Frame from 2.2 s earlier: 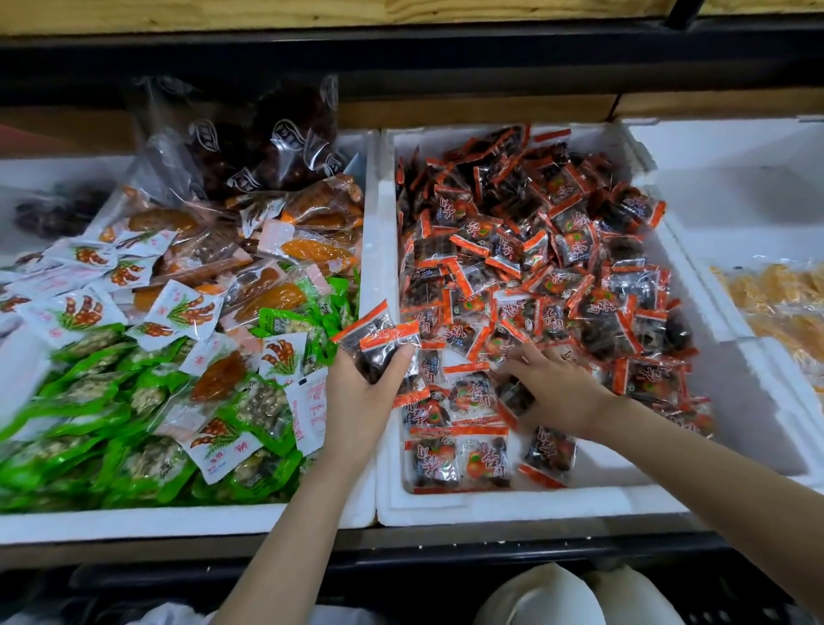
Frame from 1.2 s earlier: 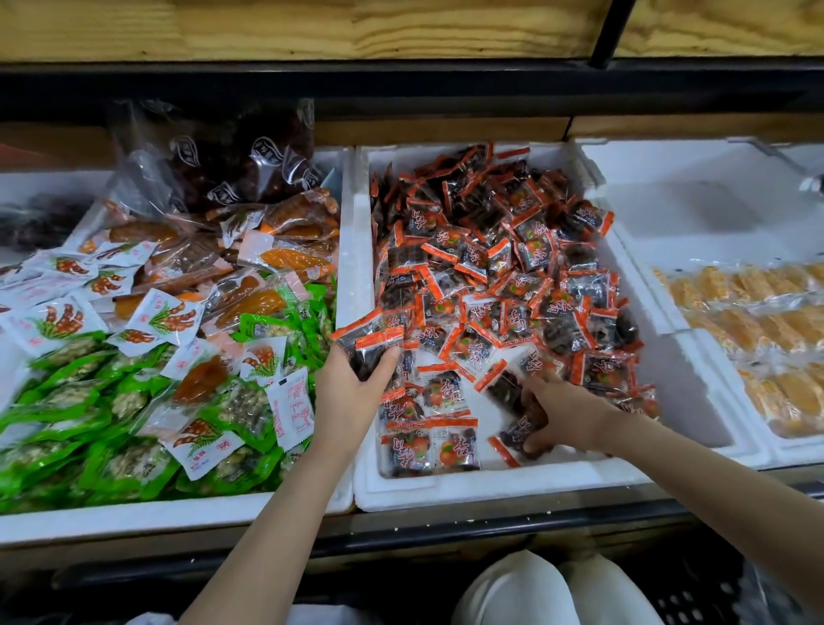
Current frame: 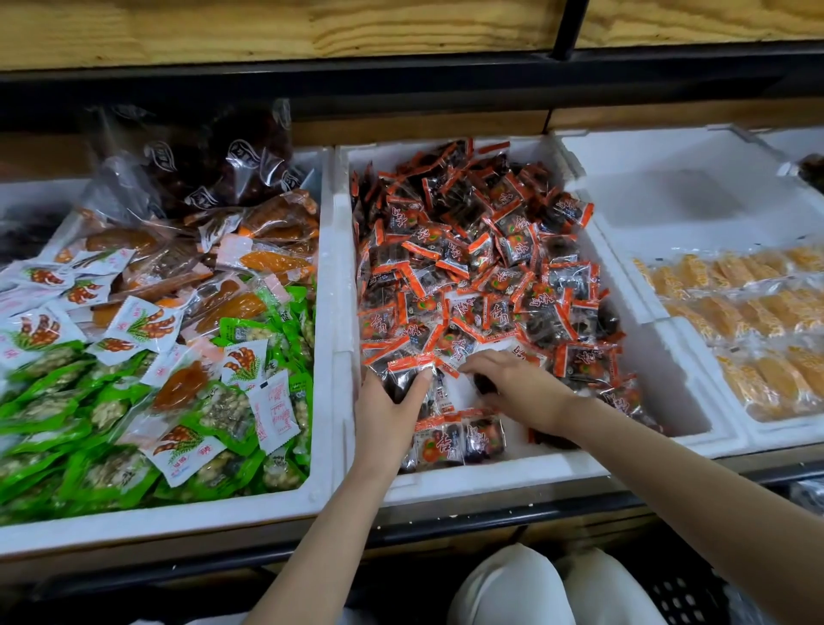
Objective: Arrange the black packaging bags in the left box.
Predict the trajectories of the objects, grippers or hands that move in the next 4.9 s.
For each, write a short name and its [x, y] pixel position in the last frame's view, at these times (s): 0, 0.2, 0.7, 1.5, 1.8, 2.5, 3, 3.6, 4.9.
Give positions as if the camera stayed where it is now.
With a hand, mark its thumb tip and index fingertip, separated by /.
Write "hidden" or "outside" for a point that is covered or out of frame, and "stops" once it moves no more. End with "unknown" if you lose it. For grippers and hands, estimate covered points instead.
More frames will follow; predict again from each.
black snack packets with orange edges: [402, 370] [403, 371] [408, 374] [451, 344] [459, 334] [485, 362] [486, 354] [521, 404] [470, 352]
black snack packet with orange edges: [484, 381] [494, 385] [511, 373] [524, 426] [526, 414] [529, 427] [529, 427] hidden hidden
black snack packet with orange edges: hidden hidden hidden hidden hidden [495, 382] [559, 424] [558, 424] [528, 434]
left hand: [429, 370]/[409, 348] [430, 372]/[413, 354] [436, 373]/[416, 353] [478, 343]/[456, 365] [480, 337]/[452, 356] [491, 342]/[505, 340] [500, 345]/[488, 363] [528, 396]/[529, 400] [464, 379]/[472, 367]
right hand: [482, 398]/[458, 364] [494, 397]/[476, 347] [506, 384]/[524, 374] [532, 447]/[518, 413] [526, 435]/[494, 377] [504, 370]/[508, 375] [588, 427]/[571, 428] [559, 424]/[530, 380] [486, 343]/[487, 325]

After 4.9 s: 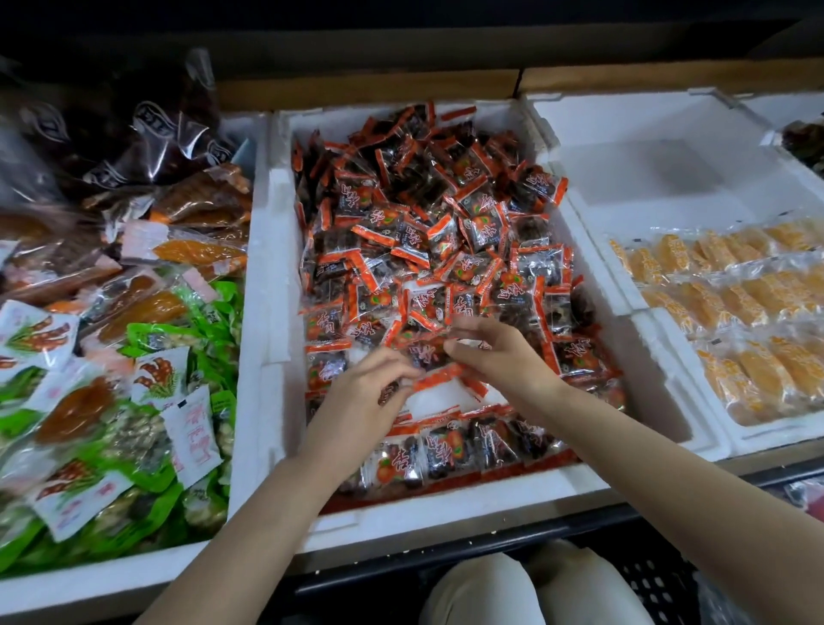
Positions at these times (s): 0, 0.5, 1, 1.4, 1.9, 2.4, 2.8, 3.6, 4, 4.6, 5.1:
black snack packets with orange edges: [426, 357] [422, 383] [419, 385] [422, 386] [423, 388] [380, 397] stops
black snack packet with orange edges: hidden hidden [426, 329] [472, 326] [466, 369] [420, 390] stops
black snack packet with orange edges: hidden hidden hidden hidden hidden [420, 302] [403, 293] [304, 344] [285, 346] [251, 370] [254, 385]
black snack packet with orange edges: hidden hidden hidden hidden hidden hidden hidden hidden [399, 307] [295, 351] [296, 362]
left hand: [418, 389]/[428, 375] [425, 405]/[419, 357] [424, 403]/[427, 363] [424, 403]/[430, 363] [426, 403]/[432, 366] [409, 380]/[406, 344] [395, 374]/[392, 332] [339, 341]/[308, 337] [302, 347]/[294, 324] [308, 380]/[266, 338] [313, 383]/[264, 344]
right hand: [443, 346]/[447, 322] [429, 373]/[439, 355] [409, 339]/[418, 317] [475, 279]/[474, 288] [463, 375]/[444, 338] [414, 329]/[416, 291] [397, 295]/[407, 286] [381, 343]/[381, 291] [369, 324]/[391, 314] [359, 332]/[364, 308] [375, 370]/[354, 325]

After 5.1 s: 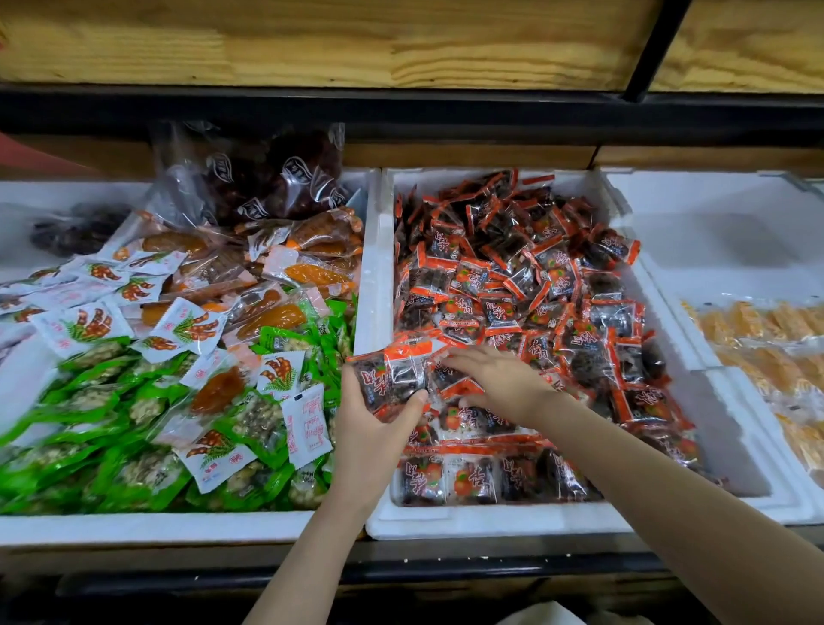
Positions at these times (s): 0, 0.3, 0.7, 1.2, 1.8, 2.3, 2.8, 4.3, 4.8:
black snack packet with orange edges: [375, 384] [377, 382] [379, 382] [384, 384] [383, 382] [386, 384] [388, 383] [392, 383] [457, 428]
black snack packet with orange edges: [409, 370] [411, 373] [415, 374] [418, 376] [417, 376] [419, 379] [421, 379] [414, 432] hidden
black snack packet with orange edges: [447, 375] [448, 367] [454, 346] [455, 342] [450, 370] [451, 374] [451, 374] hidden hidden
left hand: [424, 389]/[384, 352] [429, 390]/[383, 352] [432, 389]/[375, 347] [431, 397]/[400, 364] [433, 394]/[394, 354] [437, 396]/[403, 369] [435, 399]/[406, 375] [395, 379]/[390, 349] [469, 434]/[470, 407]
right hand: [457, 392]/[440, 351] [449, 385]/[440, 347] [460, 361]/[462, 352] [467, 356]/[464, 347] [460, 365]/[467, 344] [500, 385]/[494, 371] [489, 378]/[485, 364] [420, 450]/[423, 438] [469, 429]/[477, 425]

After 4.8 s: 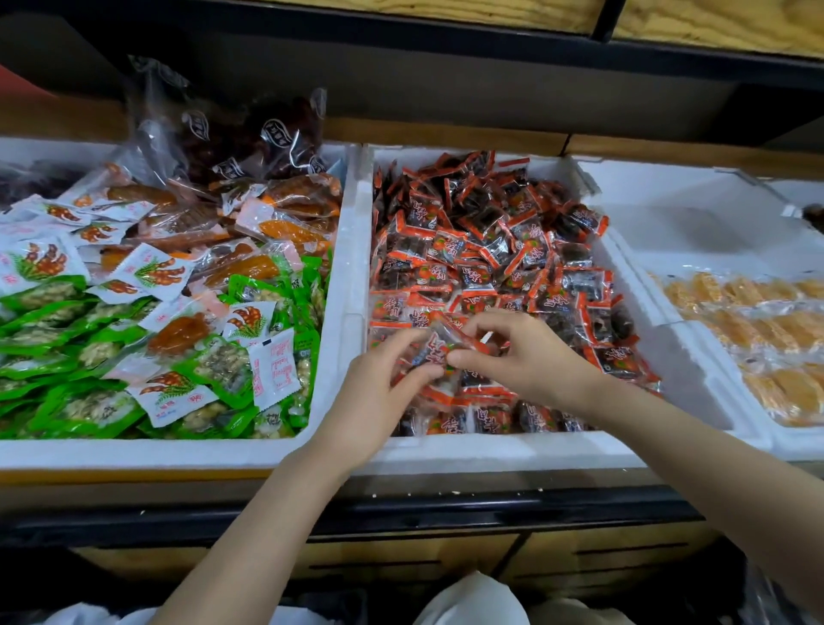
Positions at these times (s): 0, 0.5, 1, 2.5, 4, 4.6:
black snack packet with orange edges: [431, 353] [451, 402] [444, 418] hidden hidden hidden
bunch of black snack packets: hidden hidden hidden [511, 300] [530, 299] [520, 302]
black snack packet with orange edges: hidden hidden hidden hidden [576, 288] [593, 299]
left hand: [443, 362]/[444, 334] [413, 404]/[431, 373] [451, 375]/[448, 351] [521, 279]/[500, 274] [560, 310]/[546, 292] [551, 303]/[541, 294]
right hand: [444, 353]/[452, 353] [460, 390]/[462, 388] [492, 358]/[487, 324] [528, 294]/[556, 265] [584, 313]/[582, 287] [596, 290]/[607, 306]

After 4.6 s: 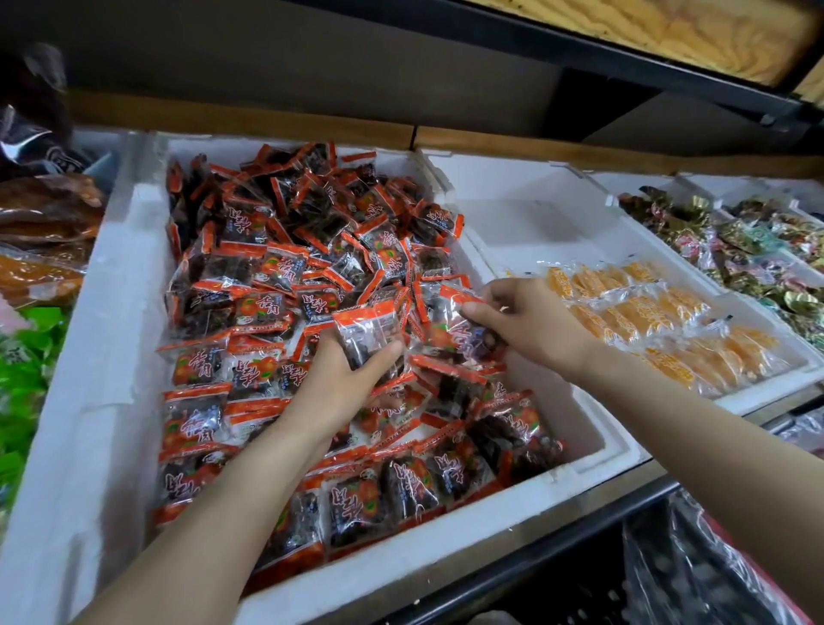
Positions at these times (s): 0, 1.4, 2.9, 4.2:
bunch of black snack packets: [369, 338] [386, 350] [389, 340] [254, 351]
black snack packet with orange edges: [453, 322] [444, 354] hidden hidden
black snack packet with orange edges: hidden hidden [493, 378] [340, 506]
left hand: [404, 336]/[395, 322] [435, 351]/[368, 315] [433, 344]/[365, 304] [300, 353]/[239, 310]
right hand: [454, 310]/[468, 328] [457, 351]/[469, 362] [500, 355]/[507, 361] [337, 478]/[340, 460]

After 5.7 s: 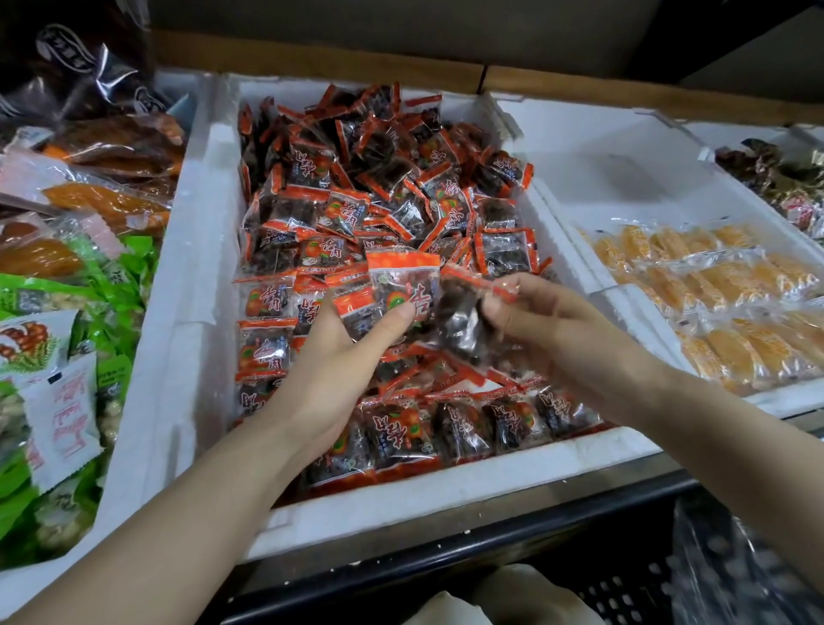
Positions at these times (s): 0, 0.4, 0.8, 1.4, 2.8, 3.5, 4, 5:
bunch of black snack packets: [393, 296] [400, 317] [387, 305] [404, 317] [448, 333] [472, 332] [449, 346] [470, 336]
black snack packet with orange edges: [463, 316] [440, 361] [471, 426] [462, 431] stops
black snack packet with orange edges: hidden hidden hidden hidden hidden [525, 357] [484, 362] [564, 400]
left hand: [428, 301]/[380, 273] [431, 321]/[381, 273] [413, 307]/[358, 257] [429, 321]/[365, 268] [485, 299]/[436, 281] [499, 334]/[496, 319] [460, 327]/[480, 328] [487, 322]/[478, 298]
right hand: [481, 309]/[480, 312] [441, 336]/[438, 306] [461, 388]/[475, 397] [451, 377]/[454, 360] [503, 388]/[513, 394] [537, 320]/[544, 325] [504, 404]/[495, 373] [569, 380]/[552, 361]

